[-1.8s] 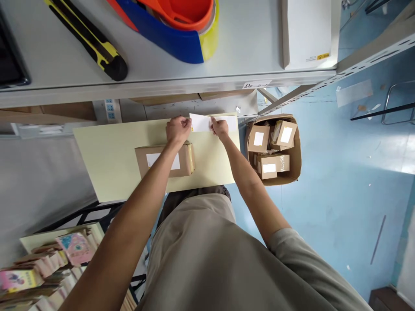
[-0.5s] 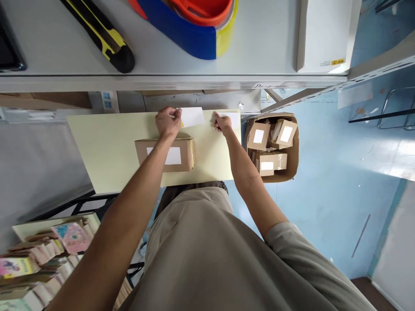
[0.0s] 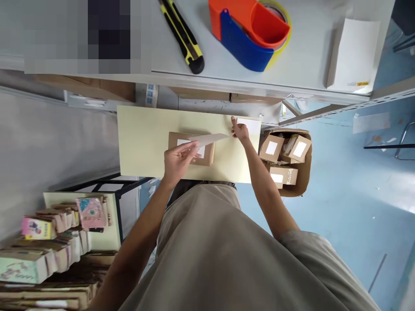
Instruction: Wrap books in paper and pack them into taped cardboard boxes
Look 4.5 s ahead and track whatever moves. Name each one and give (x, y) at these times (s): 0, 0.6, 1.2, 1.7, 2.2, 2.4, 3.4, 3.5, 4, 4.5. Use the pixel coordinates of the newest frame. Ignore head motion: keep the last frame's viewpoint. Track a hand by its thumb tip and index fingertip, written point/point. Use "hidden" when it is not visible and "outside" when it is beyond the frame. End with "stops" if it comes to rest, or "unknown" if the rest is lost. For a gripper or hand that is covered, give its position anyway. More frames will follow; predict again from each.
white adhesive label: (209, 139) (173, 161) (85, 165) (67, 158) (34, 161) (35, 158) (38, 159) (38, 159) (30, 160) (17, 163)
left hand: (202, 147)/(200, 143) (151, 187)/(157, 157) (63, 191)/(72, 192) (31, 184)/(47, 186) (36, 176)/(53, 176) (35, 174)/(54, 176) (41, 175)/(60, 178) (40, 176)/(60, 178) (30, 182)/(48, 181) (23, 182)/(44, 184)
right hand: (230, 117)/(231, 130) (180, 167)/(190, 171) (84, 170)/(120, 173) (79, 157)/(110, 162) (22, 181)/(21, 177) (36, 177)/(42, 173) (33, 175)/(44, 177) (37, 176)/(42, 179) (37, 178)/(40, 183) (14, 186)/(26, 185)

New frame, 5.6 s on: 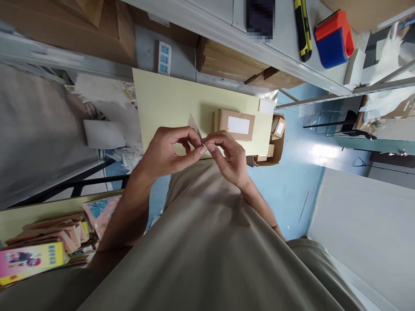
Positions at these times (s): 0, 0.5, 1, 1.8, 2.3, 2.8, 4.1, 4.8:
white adhesive label: (195, 128) (193, 130) (210, 133) (198, 130) (83, 113) (96, 136) (243, 141) (238, 127)
label backing paper: hidden hidden hidden (207, 142) (209, 120) hidden hidden hidden
left hand: (211, 149)/(200, 151) (210, 151)/(197, 151) (203, 144)/(208, 139) (183, 118)/(181, 125) (63, 122)/(67, 138) (98, 140)/(97, 141) (232, 144)/(229, 140) (231, 121)/(226, 120)
right hand: (204, 145)/(203, 150) (205, 147)/(202, 151) (207, 144)/(205, 148) (214, 142)/(214, 147) (208, 115)/(210, 126) unknown

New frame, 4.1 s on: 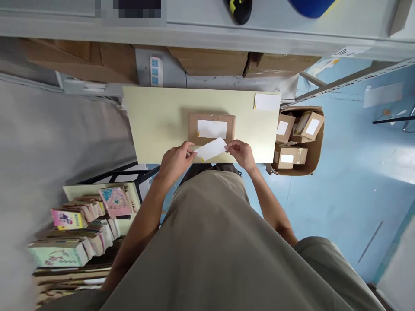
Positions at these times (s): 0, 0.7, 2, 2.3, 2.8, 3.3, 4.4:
white adhesive label: (211, 149) (211, 132) (211, 129) (211, 130) (211, 130) (210, 135) (211, 129)
left hand: (195, 153)/(195, 148) (198, 126)/(196, 125) (201, 120)/(195, 119) (200, 123)/(194, 120) (199, 123)/(194, 120) (199, 126)/(192, 124) (200, 121)/(195, 118)
right hand: (223, 145)/(227, 148) (223, 137)/(224, 143) (226, 131)/(226, 137) (224, 134)/(225, 138) (224, 131)/(225, 137) (224, 135)/(225, 141) (224, 128)/(225, 134)

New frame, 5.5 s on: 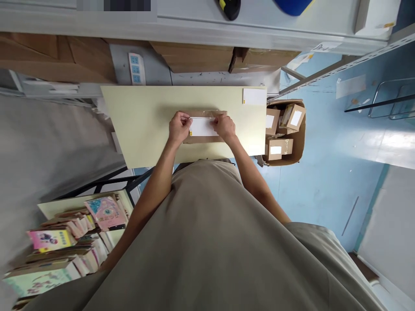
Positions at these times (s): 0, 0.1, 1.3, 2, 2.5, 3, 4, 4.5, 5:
white adhesive label: (203, 127) (203, 127) (207, 124) (203, 124) (197, 124) (194, 117) (227, 148) (259, 145) (296, 140)
taped cardboard box: (204, 127) (204, 127) (204, 127) (204, 127) (201, 126) (203, 126) (229, 165) (262, 159) (297, 148)
left hand: (192, 120)/(188, 117) (192, 119)/(187, 117) (190, 119)/(188, 118) (191, 133)/(186, 122) (188, 134)/(177, 125) (182, 137)/(183, 137) (217, 178)/(213, 174) (276, 173)/(265, 168) unknown
right hand: (213, 122)/(214, 124) (212, 120)/(213, 123) (196, 122)/(203, 126) unknown

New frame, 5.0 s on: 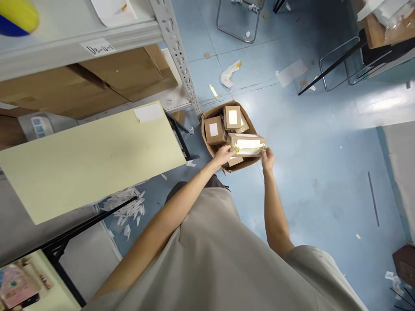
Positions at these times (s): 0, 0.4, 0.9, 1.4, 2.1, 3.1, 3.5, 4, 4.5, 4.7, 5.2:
white adhesive label: (247, 136) (251, 146) (248, 149) stops
pink book with eye illustration: (14, 286) (14, 286) (14, 286) (14, 286) (14, 286) (15, 289) outside outside outside outside outside
right hand: (262, 150)/(261, 148) (245, 151)/(243, 152) (190, 159)/(193, 159) (45, 243)/(70, 225) outside (16, 271)/(20, 269) outside outside outside outside outside/(3, 194)

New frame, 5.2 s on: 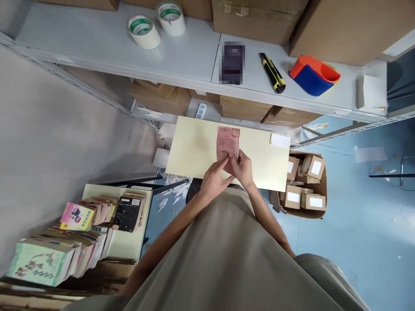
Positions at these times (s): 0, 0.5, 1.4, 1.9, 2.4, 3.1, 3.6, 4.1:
pink book with eye illustration: (228, 145) (228, 156) (225, 153) (224, 156) (220, 157) (219, 157) (221, 156) (221, 151)
left hand: (234, 173)/(229, 156) (212, 164)/(217, 163) (218, 159)/(211, 149) (214, 161)/(212, 154) (204, 159)/(203, 159) (205, 159)/(205, 156) (209, 161)/(207, 158) (205, 155)/(205, 162)
right hand: (227, 152)/(230, 159) (236, 158)/(231, 156) (233, 153)/(234, 160) (235, 156)/(232, 157) (228, 157)/(228, 156) (235, 152)/(235, 150) (235, 158)/(235, 156) (235, 155)/(236, 158)

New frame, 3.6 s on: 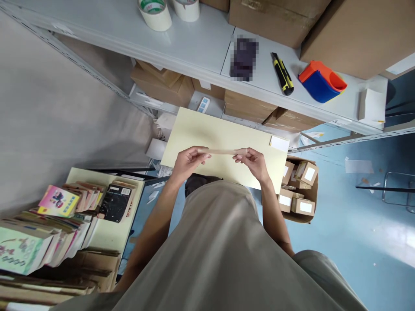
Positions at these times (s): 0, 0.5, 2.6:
pink book with eye illustration: (222, 152) (224, 147) (193, 146)
right hand: (237, 155)/(237, 154) (237, 152)/(237, 155) (200, 161)/(196, 163)

